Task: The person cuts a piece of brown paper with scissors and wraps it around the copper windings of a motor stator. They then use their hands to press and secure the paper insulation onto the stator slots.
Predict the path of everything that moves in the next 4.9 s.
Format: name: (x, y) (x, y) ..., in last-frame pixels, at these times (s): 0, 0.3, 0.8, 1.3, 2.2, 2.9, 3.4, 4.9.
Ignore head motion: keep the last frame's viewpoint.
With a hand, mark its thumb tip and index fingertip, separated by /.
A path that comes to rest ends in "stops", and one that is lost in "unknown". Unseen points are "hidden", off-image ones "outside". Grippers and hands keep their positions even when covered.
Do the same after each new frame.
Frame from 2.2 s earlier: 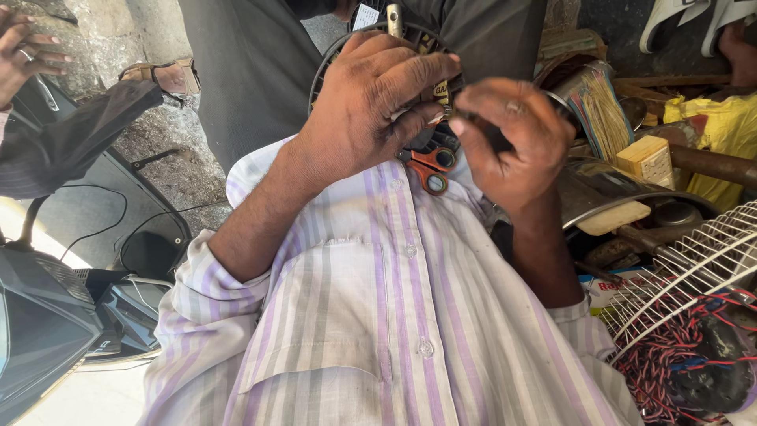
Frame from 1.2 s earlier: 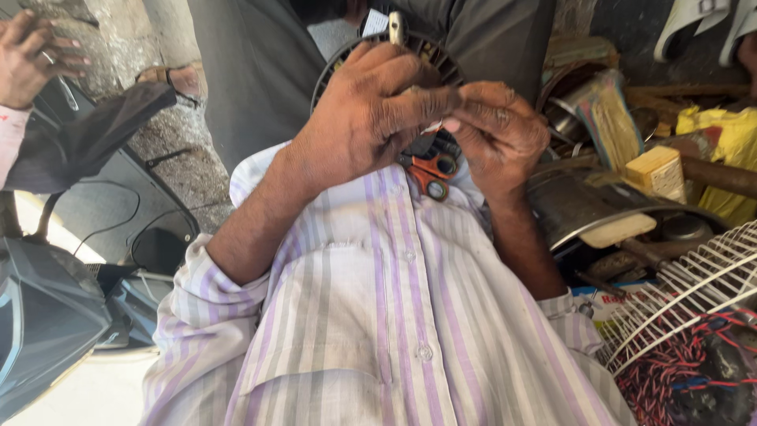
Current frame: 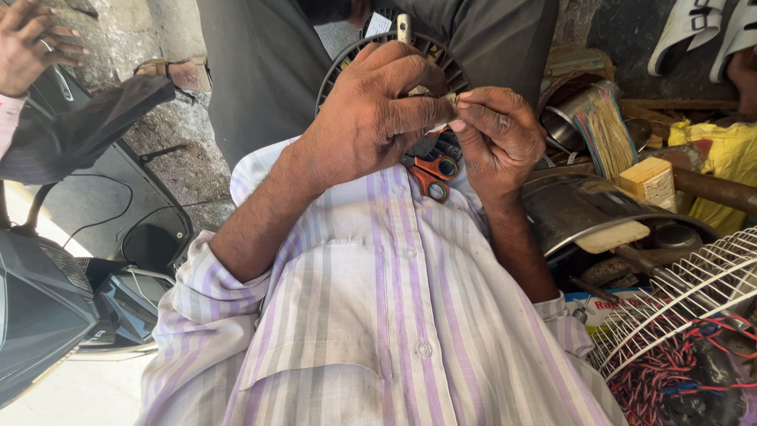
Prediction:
motor stator with metal shaft: (416, 95) (426, 90) (414, 119) (392, 128) (416, 113) (419, 103) (413, 107) (427, 104)
orange-handled scissors: (428, 174) (428, 174) (428, 174) (428, 174) (426, 178) (457, 159) (463, 154) (443, 157)
piece of brown insulation paper: (452, 99) (442, 102) (425, 105) (408, 109) (444, 100) (446, 98) (437, 104) (451, 95)
left hand: (443, 131)/(463, 111) (440, 122)/(451, 104) (428, 142)/(421, 115) (404, 146)/(389, 68) (440, 123)/(424, 100) (451, 119)/(445, 50) (443, 125)/(443, 40) (424, 118)/(440, 85)
right hand: (449, 125)/(459, 110) (444, 123)/(458, 108) (439, 126)/(453, 109) (420, 129)/(428, 119) (437, 189)/(429, 159) (453, 200)/(452, 141) (456, 187)/(455, 139) (459, 115)/(461, 94)

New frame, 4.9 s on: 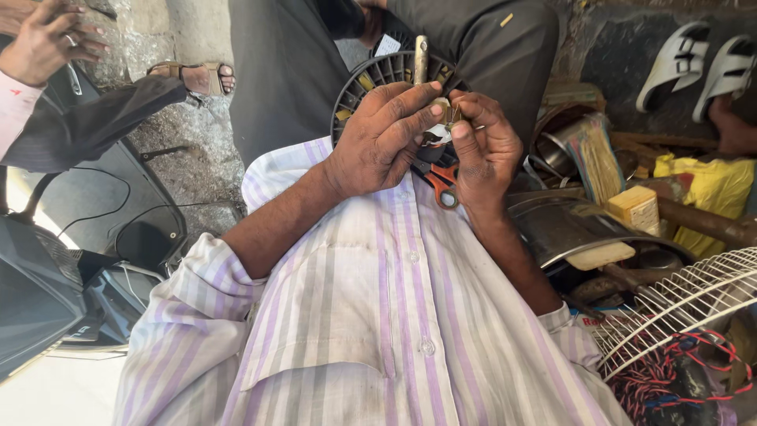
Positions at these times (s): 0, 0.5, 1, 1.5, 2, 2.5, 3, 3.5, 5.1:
motor stator with metal shaft: (428, 118) (414, 110) (408, 113) (411, 117) (412, 117) (407, 159) (439, 109) (431, 98) (432, 108)
piece of brown insulation paper: (451, 112) (435, 90) (427, 103) (426, 107) (426, 107) (426, 107) (426, 107) (462, 95) (468, 99)
left hand: (424, 132)/(442, 101) (383, 137)/(400, 114) (400, 126)/(380, 115) (407, 135)/(386, 99) (399, 137)/(394, 40) (407, 167)/(414, 113) (429, 150)/(419, 58) (426, 108)/(413, 80) (450, 51)/(444, 43)
right hand: (457, 132)/(460, 112) (441, 62)/(417, 40) (432, 90)/(424, 82) (426, 51)/(430, 49) (430, 37)/(430, 30) outside unknown

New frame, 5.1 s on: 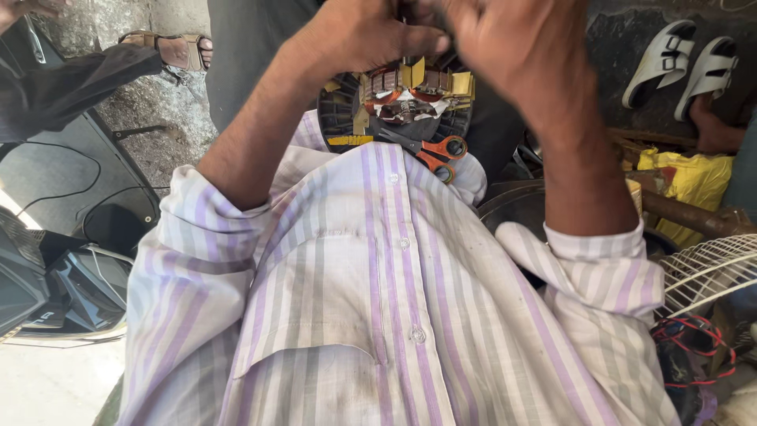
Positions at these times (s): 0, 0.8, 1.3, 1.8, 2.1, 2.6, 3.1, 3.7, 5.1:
motor stator with metal shaft: (408, 90) (408, 90) (433, 98) (399, 100) (437, 100) (410, 101) (412, 91) (419, 98) (396, 105)
thin copper wire: (414, 57) (446, 44) hidden hidden hidden (443, 96) (407, 33) (449, 89) hidden
left hand: (441, 31)/(435, 22) (431, 84)/(432, 69) (414, 125)/(437, 101) (427, 59)/(424, 36) (424, 140)/(434, 110) (412, 142)/(424, 115) (442, 47)/(431, 38) (414, 134)/(414, 121) (432, 62)/(434, 46)

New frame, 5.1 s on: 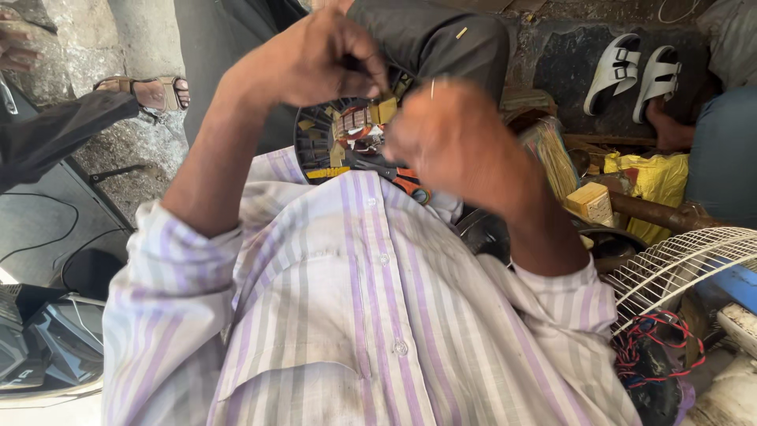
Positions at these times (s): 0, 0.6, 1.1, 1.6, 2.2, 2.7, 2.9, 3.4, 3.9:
motor stator with metal shaft: (364, 124) (364, 124) (404, 107) (391, 115) (385, 104) (389, 105) (389, 105) (415, 96) (400, 92)
thin copper wire: hidden (409, 68) (404, 75) (399, 81) (414, 72) (423, 58) stops
left hand: (394, 84)/(394, 69) (395, 120)/(400, 100) (384, 112)/(400, 98) (394, 147)/(404, 124) (384, 124)/(368, 47) (426, 56)/(412, 43) (422, 71)/(410, 62) (418, 135)/(413, 119) (404, 119)/(404, 113)
right hand: (394, 126)/(414, 133) (417, 52)/(420, 44) (422, 163)/(428, 156) (406, 69)/(407, 61) (422, 53)/(428, 50) (443, 24)/(450, 14) (460, 83)/(466, 79) (433, 125)/(446, 119) (428, 39)/(441, 40)

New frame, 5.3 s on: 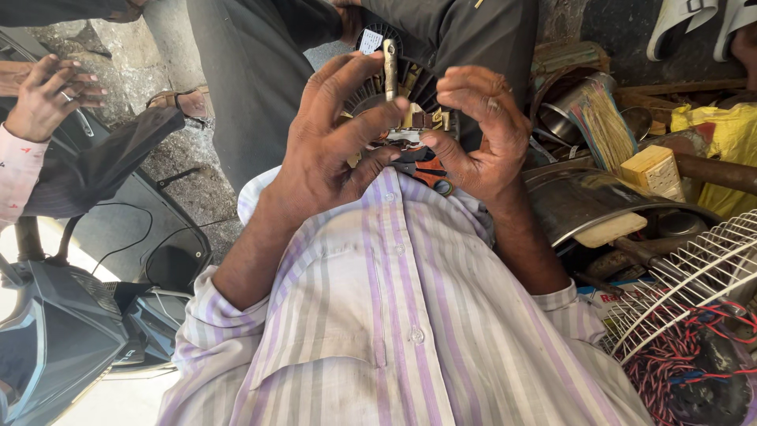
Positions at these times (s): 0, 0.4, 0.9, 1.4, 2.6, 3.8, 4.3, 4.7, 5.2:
motor stator with metal shaft: (400, 123) (397, 123) (406, 126) (395, 137) (385, 156) (404, 161) stops
left hand: (398, 153)/(393, 104) (397, 141)/(391, 124) (397, 146)/(401, 126) (409, 138)/(414, 115) (392, 148)/(375, 128) (440, 94)/(434, 81) (420, 72)/(415, 66) (396, 178)/(400, 177) (428, 100)/(424, 96)
right hand: (413, 137)/(434, 102) (400, 138)/(409, 128) (426, 134)/(443, 124) (443, 132)/(440, 118) (417, 98)/(421, 91) (450, 149)/(460, 147) (449, 52)/(463, 43) (430, 148)/(431, 148) (446, 199)/(436, 198)

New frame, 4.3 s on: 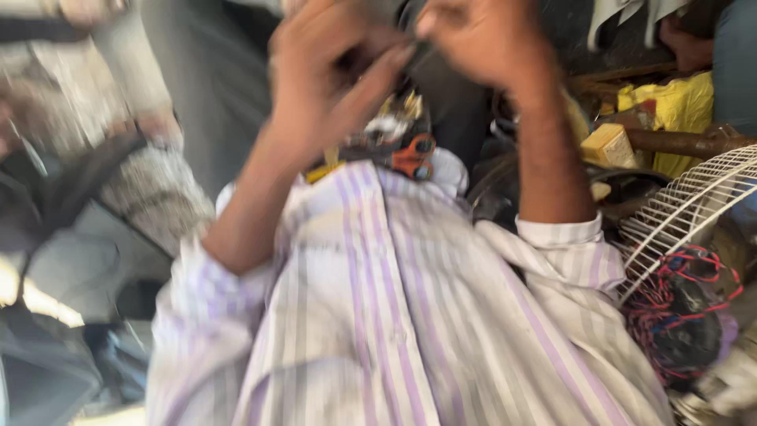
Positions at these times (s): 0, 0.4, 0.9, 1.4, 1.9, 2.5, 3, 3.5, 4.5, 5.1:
motor stator with metal shaft: (384, 118) (384, 118) (384, 118) (384, 118) (384, 118) (384, 118) (384, 118) (360, 130) (337, 149) (345, 168)
left hand: (389, 65)/(383, 60) (377, 173)/(381, 170) (400, 92)/(395, 88) (404, 82)/(387, 72) (401, 99)/(380, 98) (389, 88)/(380, 90) (383, 164)/(379, 159) (389, 166)/(401, 138) (370, 155)/(331, 64) (378, 169)/(346, 90)
right hand: (416, 51)/(428, 42) (406, 138)/(407, 137) (427, 187)/(417, 187) (435, 84)/(443, 82) (412, 54)/(415, 45) (410, 46)/(417, 42) (389, 93)/(396, 88) (426, 96)/(432, 91) (399, 61)/(408, 26) (416, 152)/(414, 114)

